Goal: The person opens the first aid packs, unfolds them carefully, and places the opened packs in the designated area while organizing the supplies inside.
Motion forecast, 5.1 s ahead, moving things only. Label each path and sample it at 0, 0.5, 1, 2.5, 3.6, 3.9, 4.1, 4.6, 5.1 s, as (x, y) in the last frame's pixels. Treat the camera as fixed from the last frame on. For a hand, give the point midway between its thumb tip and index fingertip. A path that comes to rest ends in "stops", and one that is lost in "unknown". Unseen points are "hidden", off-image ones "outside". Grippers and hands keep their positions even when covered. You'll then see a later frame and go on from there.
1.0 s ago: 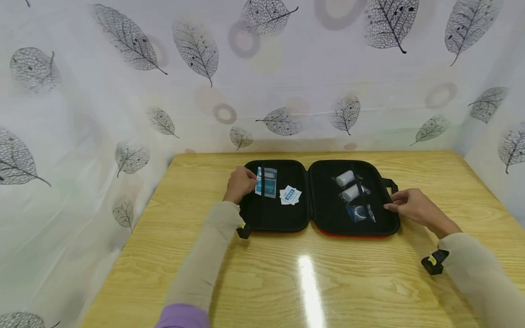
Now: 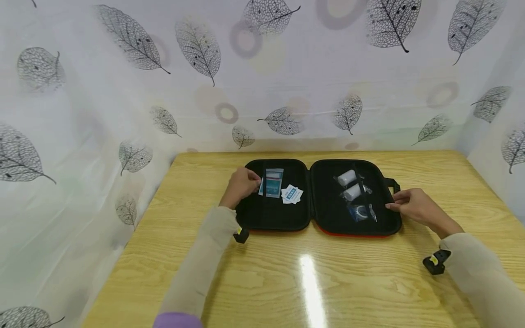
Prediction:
white and blue wipe packet: (291, 194) (291, 194) (291, 194) (291, 189) (251, 195) (250, 196) (254, 198) (263, 198) (269, 199)
left hand: (261, 182) (276, 192) (282, 198) (282, 188) (242, 193) (242, 195) (245, 195) (254, 197) (258, 198)

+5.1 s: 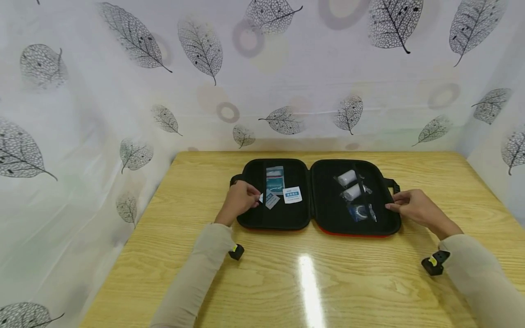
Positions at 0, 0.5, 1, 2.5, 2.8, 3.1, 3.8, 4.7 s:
white and blue wipe packet: (292, 195) (292, 195) (292, 195) (295, 202) (289, 195) (276, 195) (252, 204) (256, 211)
left hand: (258, 197) (262, 191) (278, 190) (289, 192) (282, 187) (268, 187) (246, 194) (251, 202)

